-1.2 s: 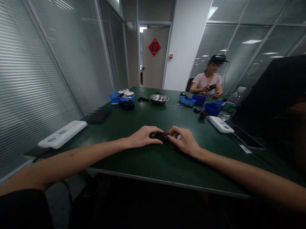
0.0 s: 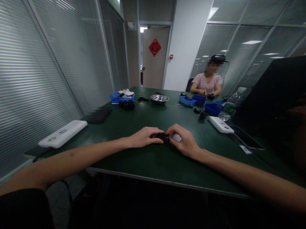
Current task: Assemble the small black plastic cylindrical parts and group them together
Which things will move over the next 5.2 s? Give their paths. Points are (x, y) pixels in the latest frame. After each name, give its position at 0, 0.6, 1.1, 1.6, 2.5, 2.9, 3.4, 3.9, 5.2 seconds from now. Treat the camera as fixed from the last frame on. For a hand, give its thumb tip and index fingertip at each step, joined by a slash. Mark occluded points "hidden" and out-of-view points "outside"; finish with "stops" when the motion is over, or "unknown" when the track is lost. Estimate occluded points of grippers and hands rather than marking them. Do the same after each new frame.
black plastic ring-shaped part: (167, 138) (168, 139) (167, 135) (167, 137) (167, 137) (166, 133) stops
left hand: (163, 142)/(166, 137) (164, 144)/(166, 137) (164, 141)/(166, 133) (164, 144)/(165, 135) (164, 143)/(164, 135) (163, 139)/(165, 131) stops

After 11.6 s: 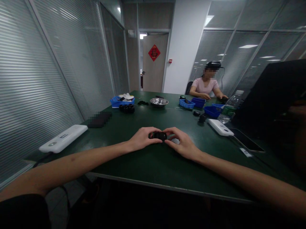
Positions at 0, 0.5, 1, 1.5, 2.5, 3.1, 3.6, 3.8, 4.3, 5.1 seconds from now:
left hand: (162, 141)/(162, 134) (162, 141)/(163, 134) (162, 142)/(163, 134) (162, 143)/(163, 134) (159, 139)/(159, 131) (157, 142)/(156, 128) unknown

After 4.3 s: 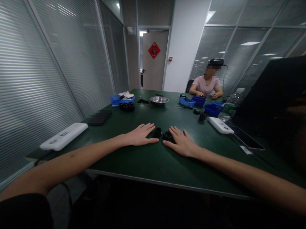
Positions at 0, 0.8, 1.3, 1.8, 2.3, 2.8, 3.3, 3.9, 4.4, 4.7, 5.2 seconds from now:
black plastic cylindrical barrel: (158, 132) (158, 132) (158, 132) (159, 134) (159, 135) (158, 135) (158, 136) (157, 137) (156, 136) (172, 125) hidden
black plastic ring-shaped part: (167, 135) (167, 135) (167, 135) (167, 136) (167, 136) (169, 135) (163, 134) (161, 135) hidden hidden hidden
left hand: (157, 140)/(156, 126) (158, 140)/(156, 126) (157, 139)/(158, 130) (157, 140)/(160, 132) (157, 142)/(161, 132) (160, 142)/(161, 134) (160, 143)/(162, 137) (160, 143)/(164, 137) (160, 142)/(163, 134) (159, 138)/(160, 129) (159, 136)/(161, 132)

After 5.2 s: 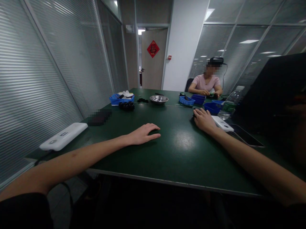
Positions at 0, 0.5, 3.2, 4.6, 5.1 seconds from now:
left hand: (160, 135)/(161, 131) (154, 130)/(155, 126) (157, 137)/(158, 133) (160, 136)/(161, 131) (159, 136)/(160, 130)
right hand: (195, 118)/(193, 110) (195, 118)/(192, 110) (174, 128)/(167, 120) (161, 134)/(160, 135) (161, 134)/(162, 129)

